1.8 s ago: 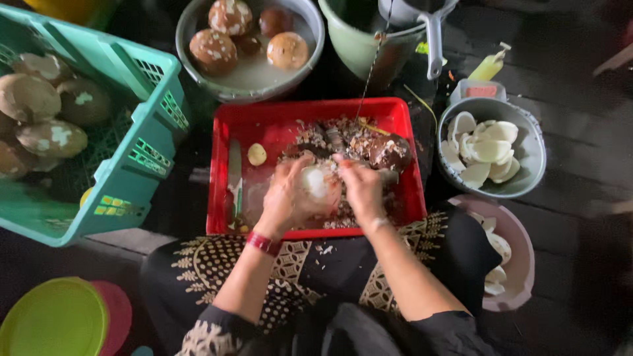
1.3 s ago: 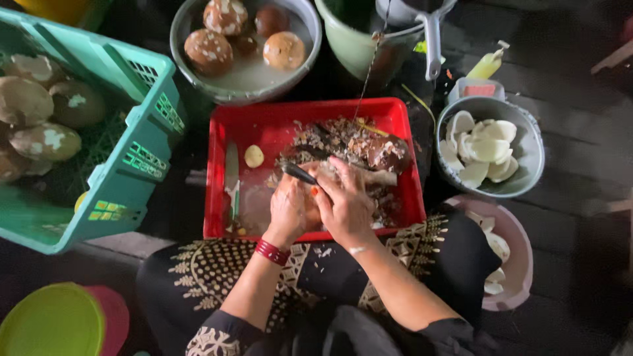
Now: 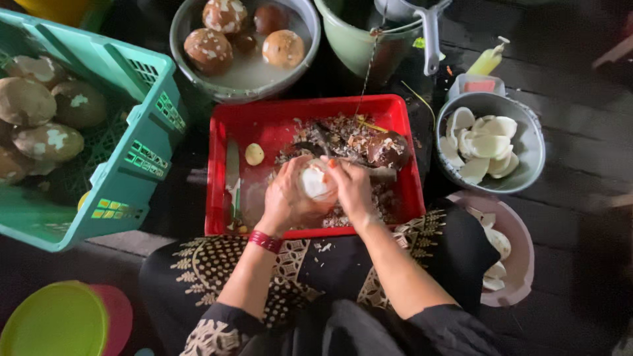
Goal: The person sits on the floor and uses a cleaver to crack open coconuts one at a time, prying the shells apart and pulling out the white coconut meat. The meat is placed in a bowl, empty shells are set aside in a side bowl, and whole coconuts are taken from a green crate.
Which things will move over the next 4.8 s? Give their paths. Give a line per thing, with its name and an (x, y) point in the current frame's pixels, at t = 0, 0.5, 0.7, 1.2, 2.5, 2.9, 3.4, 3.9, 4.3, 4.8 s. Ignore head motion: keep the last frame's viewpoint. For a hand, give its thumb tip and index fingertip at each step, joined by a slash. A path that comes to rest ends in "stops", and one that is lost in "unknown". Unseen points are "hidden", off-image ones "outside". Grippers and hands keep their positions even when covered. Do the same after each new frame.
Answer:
black-handled peeler: (327, 149) (331, 149) (316, 157) hidden (327, 150) (327, 150) (327, 151) (320, 156) (320, 149) (332, 162)
left hand: (328, 200)/(307, 159) (324, 204)/(308, 164) (310, 183)/(308, 157) (334, 202)/(307, 159) (329, 209)/(309, 160) (329, 210)/(308, 164) (329, 213)/(314, 166) (334, 210)/(312, 166) (332, 213)/(313, 165) (318, 211)/(318, 166)
right hand: (334, 166)/(325, 164) (330, 161)/(325, 164) (334, 168)/(329, 167) (331, 166)/(335, 163) (339, 166)/(329, 160) (326, 174)/(321, 170) (335, 172)/(327, 180) (326, 169)/(319, 168) (325, 168)/(319, 167) (336, 165)/(330, 170)

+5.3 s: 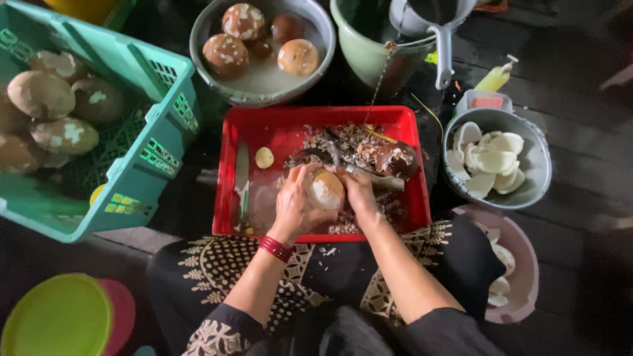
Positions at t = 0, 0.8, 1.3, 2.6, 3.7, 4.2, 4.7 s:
black-handled peeler: (336, 160) (333, 161) (343, 172) (348, 172) (336, 162) (306, 186) (324, 159)
left hand: (338, 213)/(319, 167) (336, 219)/(325, 170) (338, 214)/(337, 169) (328, 213)/(326, 167) (332, 205)/(316, 160) (331, 207)/(319, 168) (338, 214)/(326, 171)
right hand: (337, 169)/(326, 168) (337, 168)/(328, 167) (362, 175)/(345, 170) (346, 169)/(336, 179) (341, 182)/(335, 187) (325, 191)/(327, 181) (335, 185)/(334, 178)

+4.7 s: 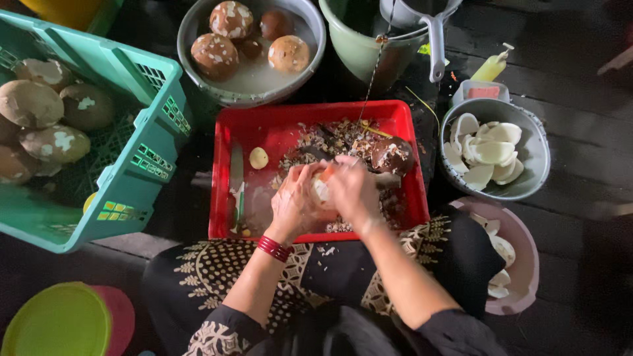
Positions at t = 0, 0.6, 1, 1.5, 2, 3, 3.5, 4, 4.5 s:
black-handled peeler: (319, 157) (327, 151) (326, 153) (338, 163) (325, 154) (331, 148) (334, 153) (316, 156) (340, 151)
left hand: (335, 212)/(322, 169) (335, 201)/(317, 166) (331, 212)/(313, 170) (320, 205)/(324, 161) (330, 202)/(319, 169) (332, 208)/(314, 166) (335, 209)/(320, 168) (342, 208)/(323, 163) (329, 214)/(312, 157)
right hand: (331, 182)/(330, 175) (331, 167)/(322, 165) (329, 161)/(321, 159) (339, 162)/(335, 167) (331, 169)/(329, 160) (336, 161)/(325, 165) (335, 168)/(328, 171) (329, 178)/(328, 170) (344, 168)/(332, 172)

